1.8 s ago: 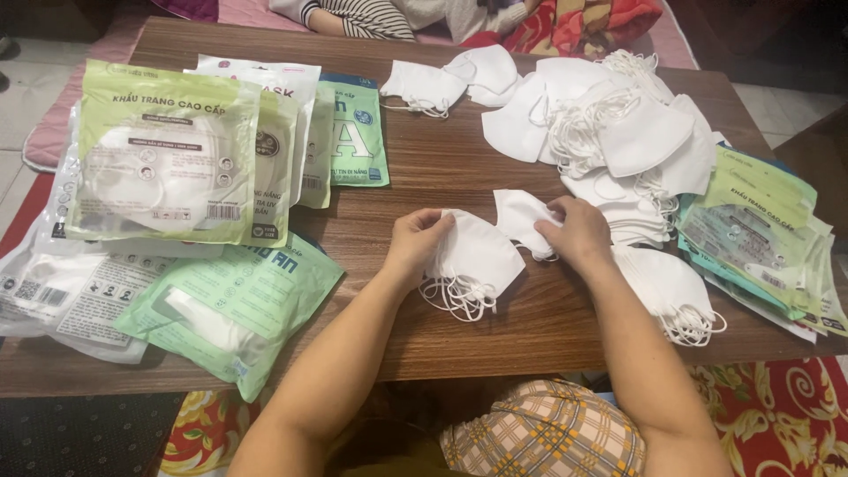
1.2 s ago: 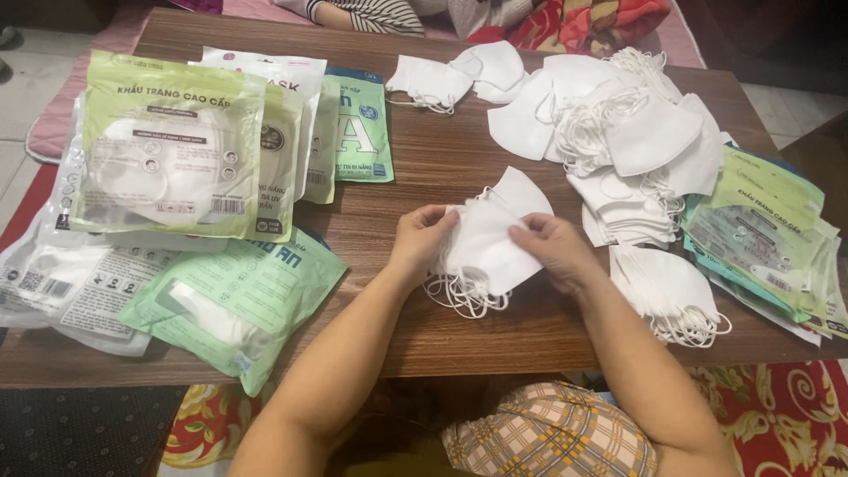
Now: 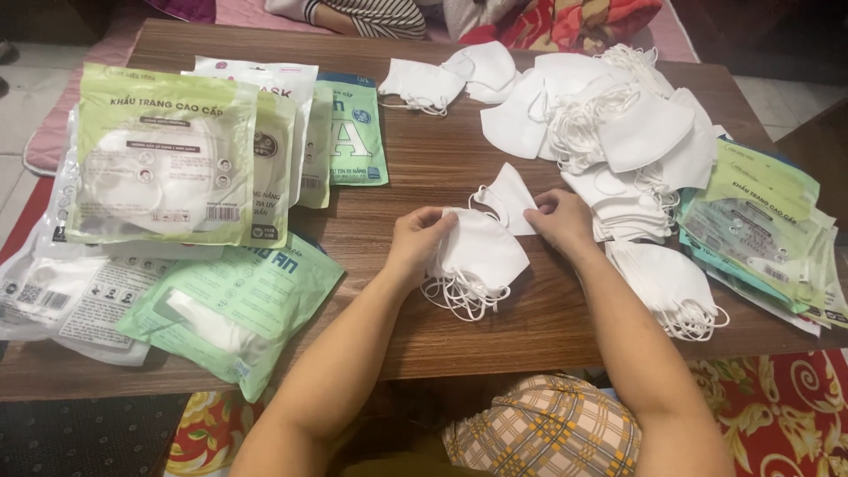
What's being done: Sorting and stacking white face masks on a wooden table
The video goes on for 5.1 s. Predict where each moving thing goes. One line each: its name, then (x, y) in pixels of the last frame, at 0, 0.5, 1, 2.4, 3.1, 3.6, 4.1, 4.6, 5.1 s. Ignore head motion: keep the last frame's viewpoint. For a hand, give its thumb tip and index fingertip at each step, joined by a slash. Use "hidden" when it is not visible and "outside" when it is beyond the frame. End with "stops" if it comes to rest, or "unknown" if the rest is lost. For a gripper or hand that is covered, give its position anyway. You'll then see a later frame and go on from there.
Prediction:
stack of white face masks: (474, 256) (471, 257) (483, 249) (485, 270) (492, 250) (496, 238) (488, 235) (489, 244) (498, 235)
white folded face mask: (511, 199) (503, 230) (489, 237) (500, 262) (502, 239) hidden hidden hidden hidden
white folded face mask: (659, 274) (659, 274) (659, 274) (659, 274) (589, 238) (502, 229) (494, 227) (495, 236) (503, 228)
left hand: (458, 219)/(455, 212) (455, 215)/(454, 209) (458, 204)/(459, 207) (461, 243)/(470, 235) (474, 233)/(475, 219) (471, 206)/(469, 209) (459, 202)/(462, 209) (468, 213)/(457, 213) (475, 203)/(474, 209)
right hand: (526, 214)/(540, 203) (522, 226)/(532, 193) (502, 237)/(512, 212) (629, 265)/(652, 235) (610, 227)/(616, 209) (520, 221)/(521, 209) (649, 259)/(664, 228) (613, 274)/(630, 233) (613, 255)/(638, 229)

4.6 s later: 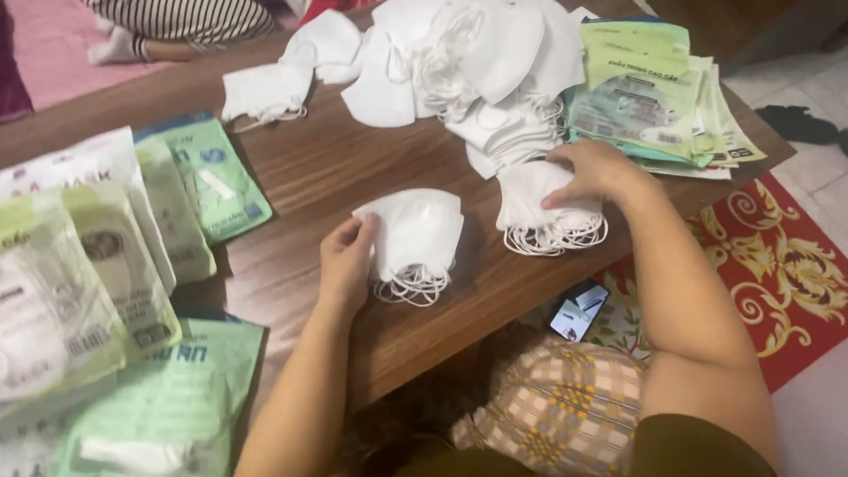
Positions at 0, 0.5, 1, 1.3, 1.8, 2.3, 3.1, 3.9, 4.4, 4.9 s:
stack of white face masks: (415, 236) (417, 226) (402, 213) (407, 223) (412, 222) (388, 207) (400, 216) (398, 215) (403, 225) (405, 223)
white folded face mask: (416, 227) (416, 219) (399, 205) hidden hidden hidden hidden hidden hidden hidden
white folded face mask: (543, 193) (543, 193) (488, 152) (405, 234) (401, 233) (374, 215) (372, 236) (367, 232) hidden hidden
white folded face mask: hidden hidden hidden (527, 208) (527, 208) (527, 208) (527, 208) (472, 199) (384, 241) (387, 238)
left hand: (380, 217)/(373, 218) (380, 206)/(383, 211) (365, 195)/(365, 195) (365, 194)/(368, 185) (366, 195)/(379, 190) (332, 188)/(342, 183) (350, 193)/(359, 185) (356, 196)/(361, 186) (363, 194)/(371, 189) (365, 196)/(374, 189)
right hand: (546, 209)/(548, 160) (540, 189)/(555, 152) (500, 153)/(505, 127) (417, 202)/(420, 181) (420, 197)/(422, 180) (525, 182)/(537, 150) (545, 166)/(549, 146) (504, 146)/(498, 124) (406, 191)/(405, 174) (408, 192)/(403, 180)

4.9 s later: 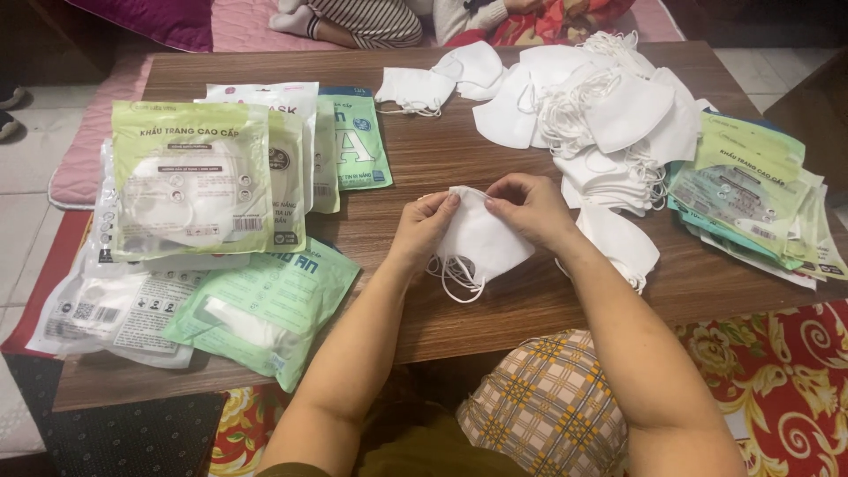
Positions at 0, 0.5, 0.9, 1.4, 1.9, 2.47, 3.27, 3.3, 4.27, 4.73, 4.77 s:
stack of white face masks: (478, 235) (479, 234) (464, 216) (473, 221) (475, 224) (474, 225) (477, 234) (477, 234) (378, 186) (397, 194) (400, 194)
white folded face mask: (482, 232) (482, 230) (465, 209) (476, 215) (477, 218) (476, 219) hidden hidden hidden hidden hidden
white folded face mask: (623, 240) (623, 240) (623, 240) (623, 240) (609, 241) (611, 237) (489, 230) (487, 229) hidden hidden hidden
left hand: (454, 199)/(462, 195) (456, 200)/(460, 192) (424, 185)/(429, 181) (433, 188)/(438, 183) (436, 189)/(441, 183) (438, 190)/(443, 185) (445, 191)/(453, 186) (444, 190)/(453, 186) (386, 171)/(408, 148) (393, 166)/(409, 172) (396, 167)/(406, 170)
right hand: (490, 209)/(488, 197) (509, 198)/(505, 187) (602, 239)/(615, 218) (605, 242)/(619, 217) (610, 243)/(625, 220) (623, 222)/(624, 211) (484, 204)/(489, 191) (482, 204)/(487, 191) (490, 198)/(498, 186) (474, 232)/(488, 199) (479, 231)/(494, 197)

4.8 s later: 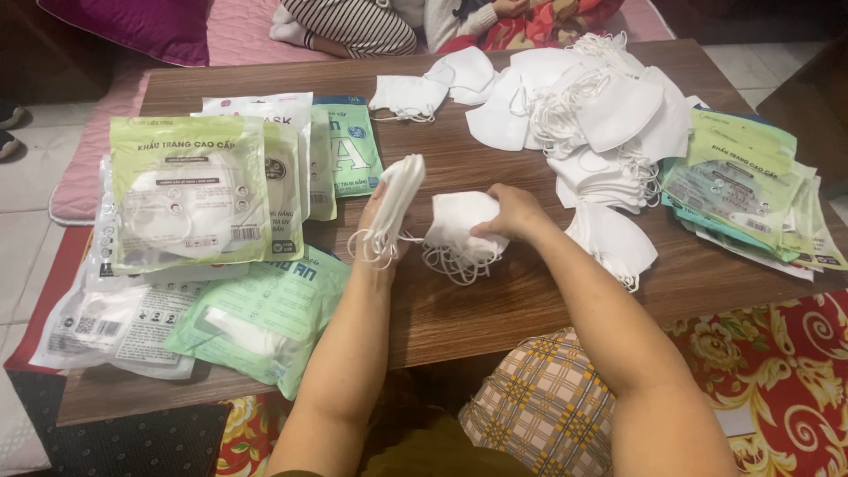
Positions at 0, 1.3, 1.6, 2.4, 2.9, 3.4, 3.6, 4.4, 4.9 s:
stack of white face masks: (395, 201) (452, 220) (449, 220) (447, 218) (447, 219) (441, 218) (436, 216) (453, 227) (437, 206)
small stack of white face masks: (464, 228) (500, 206) stops
white folded face mask: (464, 217) (457, 213) (453, 213) (450, 211) (449, 212) (443, 211) (438, 210) hidden hidden
white folded face mask: hidden hidden hidden (512, 196) (512, 196) (518, 188) (518, 170) (458, 221) (438, 199)
left hand: (389, 175)/(400, 178) (413, 188)/(419, 185) (418, 189)/(423, 185) (413, 188)/(420, 183) (414, 189)/(421, 184) (410, 189)/(416, 183) (409, 188)/(415, 182) (434, 195)/(436, 185) (398, 183)/(402, 176)
right hand: (474, 236)/(488, 202) (475, 196)/(476, 192) (467, 200)/(470, 194) (524, 203)/(542, 179) (524, 206)/(536, 179) (538, 179)/(540, 174) (544, 158)/(546, 150) (474, 205)/(473, 200) (518, 191)/(528, 174)

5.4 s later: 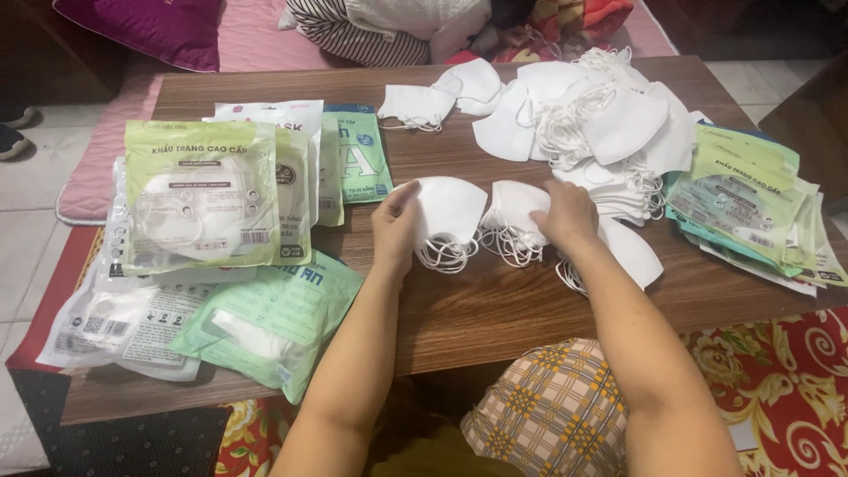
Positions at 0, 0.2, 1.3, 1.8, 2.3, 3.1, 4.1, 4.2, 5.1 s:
stack of white face masks: (448, 215) (443, 217) (459, 228) (458, 229) (453, 228) (465, 238) (459, 231) (458, 231) (450, 235)
white folded face mask: (519, 207) (533, 193) (462, 221) (461, 223) (456, 222) hidden hidden hidden hidden
white folded face mask: hidden hidden (521, 207) (521, 207) (522, 194) (470, 231) (461, 224) (461, 224) hidden
white folded face mask: hidden hidden hidden hidden hidden hidden (522, 211) (522, 212) (485, 227)
left hand: (413, 207)/(414, 180) (420, 204)/(417, 182) (432, 195)/(431, 195) (431, 194)/(429, 195) (424, 194)/(427, 191) (439, 201)/(441, 197) (428, 196)/(432, 194) stops
right hand: (533, 212)/(547, 187) (551, 182)/(555, 176) (529, 211)/(546, 188) (530, 215)/(546, 188) (537, 184)/(541, 180) (485, 220)/(486, 215) (524, 226)/(545, 203) (526, 226)/(546, 203) (495, 202)/(501, 196)

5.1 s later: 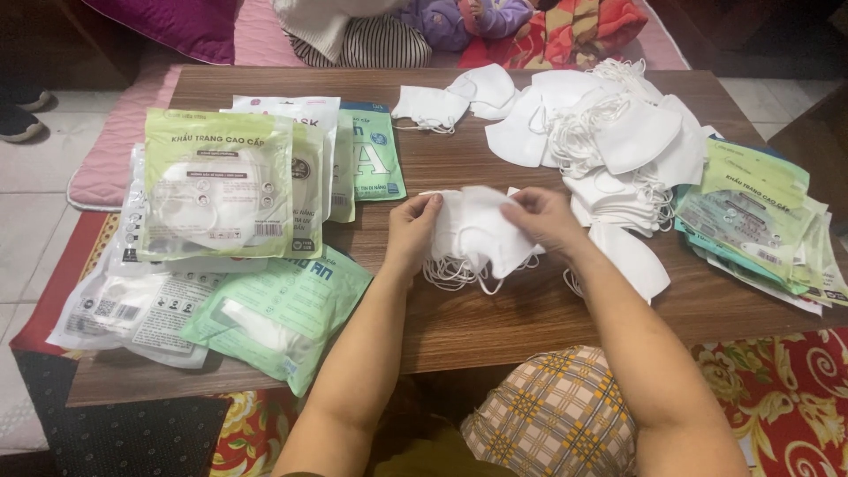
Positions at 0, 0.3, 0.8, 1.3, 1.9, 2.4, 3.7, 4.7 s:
white folded face mask: (492, 231) (473, 233) (472, 235) (468, 228) (458, 225) hidden hidden hidden
white folded face mask: hidden hidden hidden (526, 218) (534, 200) (476, 233) (458, 221) hidden
white folded face mask: hidden hidden hidden hidden hidden hidden (521, 217) (469, 232)
left hand: (439, 198)/(443, 197) (445, 199)/(448, 199) (456, 205)/(454, 201) (444, 200)/(442, 198) (434, 199)/(433, 197) (444, 197)/(447, 193) (421, 192)/(426, 187) (436, 195)/(442, 193)
right hand: (503, 206)/(509, 201) (488, 214)/(492, 210) (485, 215)/(488, 211) (528, 229)/(548, 203) (544, 193)/(548, 188) (493, 215)/(494, 212) (531, 225)/(542, 196) (487, 211)/(487, 204)

